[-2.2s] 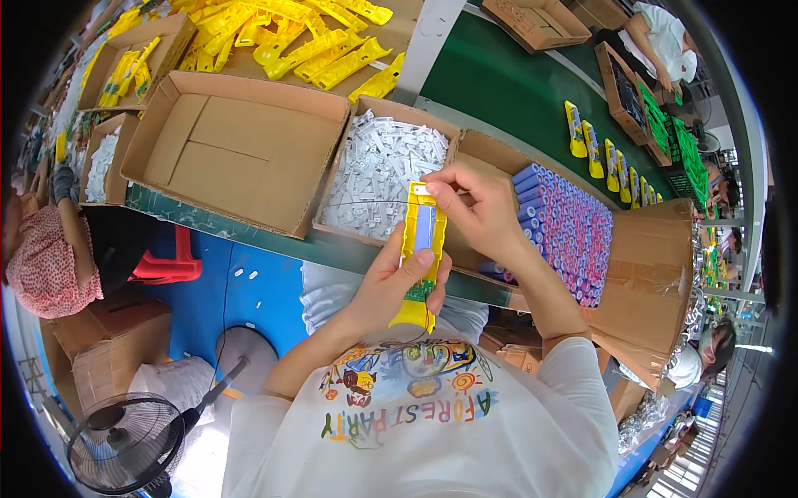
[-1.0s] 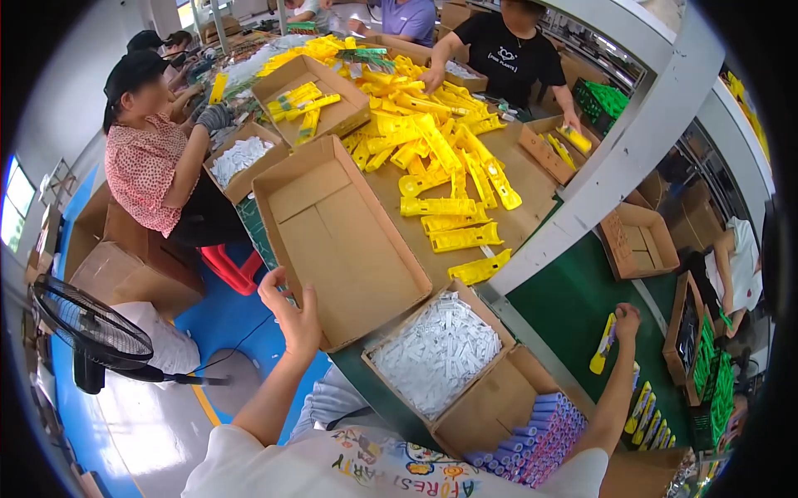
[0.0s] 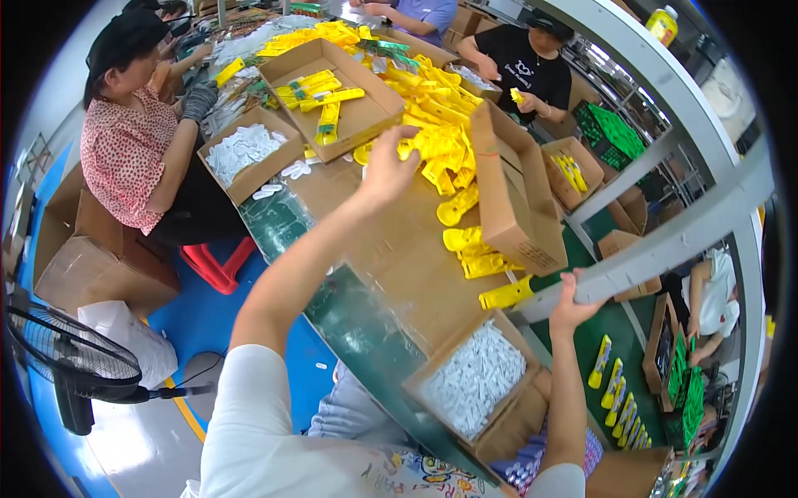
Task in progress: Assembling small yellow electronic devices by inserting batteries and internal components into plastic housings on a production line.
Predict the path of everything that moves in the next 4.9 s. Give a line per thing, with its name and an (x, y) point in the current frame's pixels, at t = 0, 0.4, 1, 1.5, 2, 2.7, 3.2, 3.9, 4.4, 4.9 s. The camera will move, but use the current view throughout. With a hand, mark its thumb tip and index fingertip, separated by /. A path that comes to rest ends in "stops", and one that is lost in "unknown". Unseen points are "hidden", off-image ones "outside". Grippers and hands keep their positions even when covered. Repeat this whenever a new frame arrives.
yellow plastic housing: hidden hidden (349, 214) (355, 248) (444, 318) (456, 393) (458, 401) (454, 436) (411, 392) (421, 409)
yellow plastic housing: (328, 122) (328, 112) (335, 279) (357, 304) stops
shallow cardboard tray: (330, 97) (330, 91) (343, 215) (344, 248) stops
purple battery: hidden hidden hidden hidden hidden hidden hidden (500, 433) (431, 384) (442, 406)
left hand: (416, 151)/(409, 130) (352, 152)/(353, 135) (357, 328)/(371, 308) (344, 240)/(341, 224) (414, 337)/(430, 307) (476, 425)/(488, 397) (477, 434)/(488, 409) (471, 460)/(487, 440) (426, 414)/(434, 386) (444, 421)/(445, 399)
right hand: (569, 276)/(603, 270) (569, 280)/(598, 271) (556, 259)/(588, 254) (534, 404)/(536, 386) (509, 433)/(512, 411) (490, 449)/(490, 442) (496, 454)/(505, 453) (471, 474)/(477, 453) (456, 387)/(452, 379) (477, 406)/(477, 399)

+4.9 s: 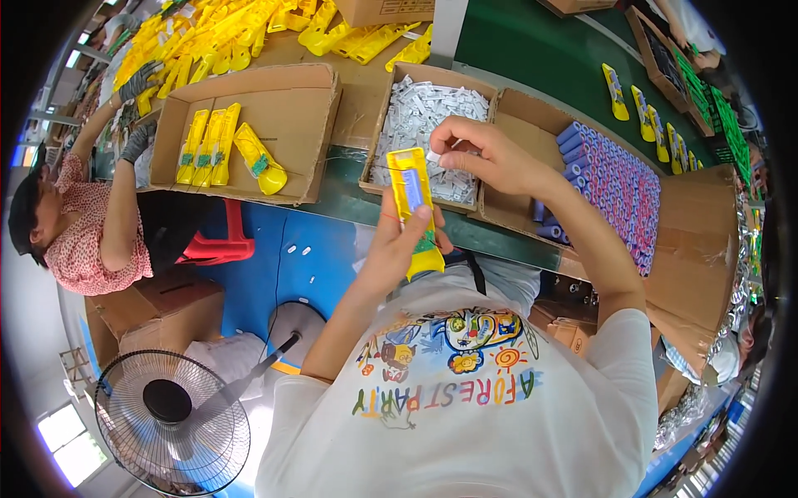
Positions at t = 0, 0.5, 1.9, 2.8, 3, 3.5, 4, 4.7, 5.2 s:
yellow plastic housing: (415, 212) (425, 205) (615, 103) stops
yellow plastic housing: (259, 159) (259, 159) (422, 161) (482, 218) (465, 215) (364, 192) (407, 207) (420, 204) (581, 84)
purple battery: hidden hidden hidden (494, 192) (469, 179) (354, 168) (406, 180) (424, 184) (593, 80)
small white plastic piece: hidden hidden hidden hidden hidden (422, 168) (430, 137) (422, 149) hidden
left hand: (423, 205)/(415, 183) (439, 206)/(427, 180) (441, 186)/(422, 147) (482, 227)/(483, 193) (470, 224)/(471, 187) (370, 186)/(369, 166) (417, 191)/(411, 171) (438, 197)/(429, 170) (315, 124)/(321, 105)
right hand: (445, 167)/(439, 160) (439, 165)/(438, 156) (466, 197)/(457, 187) (514, 207)/(507, 185) (481, 230)/(458, 201) (429, 173)/(422, 165) (438, 146)/(439, 136) (436, 155)/(452, 157) (586, 42)/(576, 47)

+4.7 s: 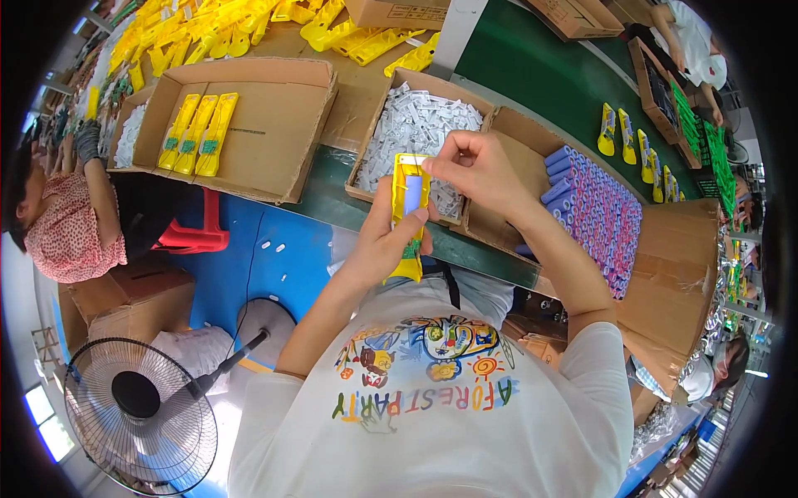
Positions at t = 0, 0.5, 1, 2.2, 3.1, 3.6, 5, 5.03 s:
yellow plastic housing: (408, 217) (579, 114) (596, 116) stops
yellow plastic housing: (216, 134) (216, 134) (282, 126) (459, 226) (357, 194) (394, 213) (580, 80) (577, 89)
purple battery: (411, 195) (587, 107) hidden hidden hidden hidden hidden hidden
purple battery: hidden hidden hidden (501, 190) (344, 173) (394, 187) (586, 68) (580, 78)
left hand: (424, 210)/(418, 182) (308, 123)/(315, 104) (304, 128)/(299, 115) (470, 242)/(468, 198) (377, 196)/(355, 169) (395, 202)/(399, 179) (185, 146)/(160, 134) (191, 147)/(167, 132)
right hand: (427, 168)/(442, 171) (587, 70)/(575, 73) (549, 68)/(548, 47) (505, 212)/(510, 188) (401, 155)/(397, 143) (407, 158)/(401, 147) (591, 52)/(588, 49) (586, 61)/(584, 58)

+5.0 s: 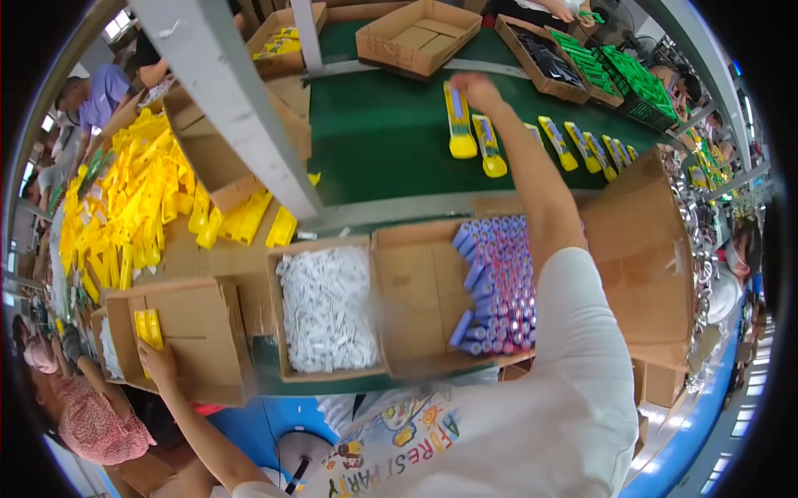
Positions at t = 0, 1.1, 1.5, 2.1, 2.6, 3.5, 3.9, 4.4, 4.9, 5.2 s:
yellow plastic housing: (459, 121) (477, 166) stops
yellow plastic housing: (153, 331) (255, 342) (331, 369) (372, 363) (379, 363) (308, 370) (294, 376) (324, 373) (399, 212) (467, 142)
yellow plastic housing: (141, 330) (141, 330) (141, 330) (141, 330) (141, 330) (141, 330) (141, 330) (141, 330) (141, 330) (249, 354)
purple battery: hidden hidden hidden (452, 307) (404, 308) (309, 344) (288, 348) (324, 343) (402, 188) (462, 126)
small white plastic piece: hidden hidden hidden hidden hidden hidden (301, 272) (305, 319) hidden hidden
left hand: (161, 342)/(137, 336) (263, 337)/(264, 301) (355, 366)/(332, 319) (384, 365)/(373, 335) (395, 358)/(381, 326) (339, 372)/(319, 336) (316, 372)/(295, 340) (335, 360)/(333, 339) (246, 341)/(243, 324) (253, 366)/(245, 339)
right hand: (454, 83)/(451, 81) (388, 351)/(371, 337) (359, 351)/(353, 350) (468, 311)/(440, 300) (411, 321)/(407, 311) (352, 337)/(319, 329) (308, 274)/(308, 266) (317, 319)/(308, 307) (397, 146)/(387, 140) (454, 109)/(452, 105)

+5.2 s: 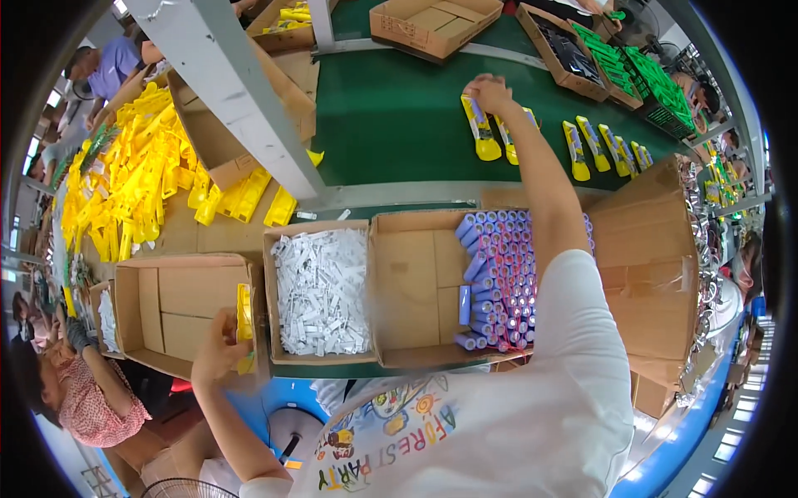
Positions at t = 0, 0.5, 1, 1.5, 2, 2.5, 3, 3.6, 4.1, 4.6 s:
yellow plastic housing: (480, 127) (496, 131) stops
yellow plastic housing: (244, 326) (304, 324) (342, 328) (364, 340) (388, 330) (348, 331) (315, 331) (343, 332) (413, 143) (480, 129)
shallow cardboard tray: (185, 314) (185, 314) (185, 314) (185, 314) (185, 314) (185, 314) (185, 314) (185, 314) (185, 314) (191, 295)
purple battery: hidden hidden hidden (462, 299) (367, 329) (333, 314) (297, 321) (328, 324) (417, 122) hidden
small white plastic piece: hidden hidden hidden hidden hidden hidden (328, 250) (317, 294) hidden hidden
left hand: (246, 340)/(239, 313) (313, 317)/(310, 278) (351, 336)/(338, 302) (377, 355)/(367, 326) (397, 340)/(386, 311) (354, 353)/(340, 307) (322, 347)/(306, 313) (333, 342)/(337, 317) (266, 367)/(241, 345) (213, 367)/(180, 358)
right hand: (469, 93)/(468, 89) (368, 338)/(346, 334) (383, 327)/(390, 319) (461, 311)/(450, 297) (403, 364)/(371, 361) (364, 360)/(325, 358) (332, 253)/(328, 241) (326, 295)/(322, 276) (418, 97)/(414, 95) (420, 87)/(413, 79)

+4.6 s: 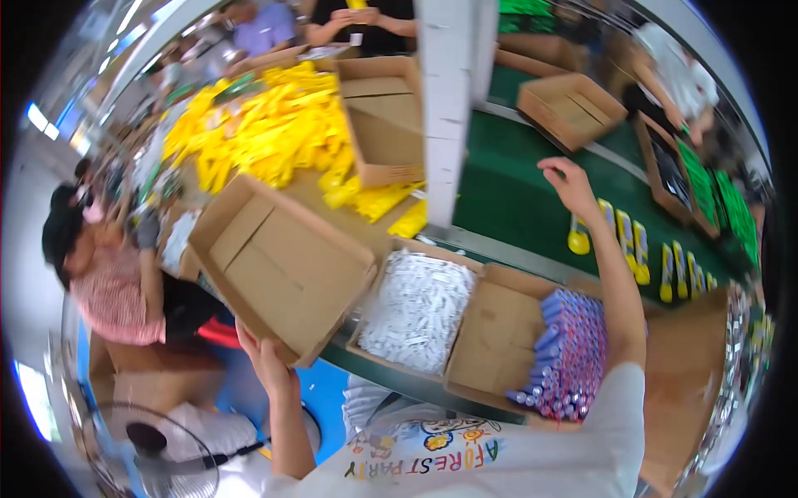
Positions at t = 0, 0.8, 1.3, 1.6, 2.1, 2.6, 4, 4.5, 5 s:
yellow plastic housing: hidden hidden hidden hidden hidden hidden (315, 280) (325, 272) (410, 337)
yellow plastic housing: hidden hidden hidden hidden hidden hidden (343, 284) (365, 283) (366, 285)
shallow cardboard tray: (384, 118) (374, 113) (294, 86) (304, 79) (304, 79) hidden hidden hidden hidden
shallow cardboard tray: (282, 268) (230, 160) stops
shallow cardboard tray: hidden (427, 62) (427, 62) (434, 63) (423, 58) (250, 231) (265, 290) stops
left hand: (269, 337)/(240, 314) (378, 177)/(368, 167) (361, 103)/(362, 86) (440, 82)/(444, 68) (437, 74)/(443, 68) (237, 207)/(235, 185) (329, 312)/(326, 275) (348, 292)/(330, 276) (426, 372)/(422, 323)
right hand: (543, 173)/(538, 163) (427, 158)/(441, 136) (442, 164)/(453, 146) (434, 186)/(450, 162) (430, 185)/(443, 168) (420, 137)/(439, 119) (453, 353)/(449, 328) (415, 374)/(410, 361) (426, 367)/(426, 355)

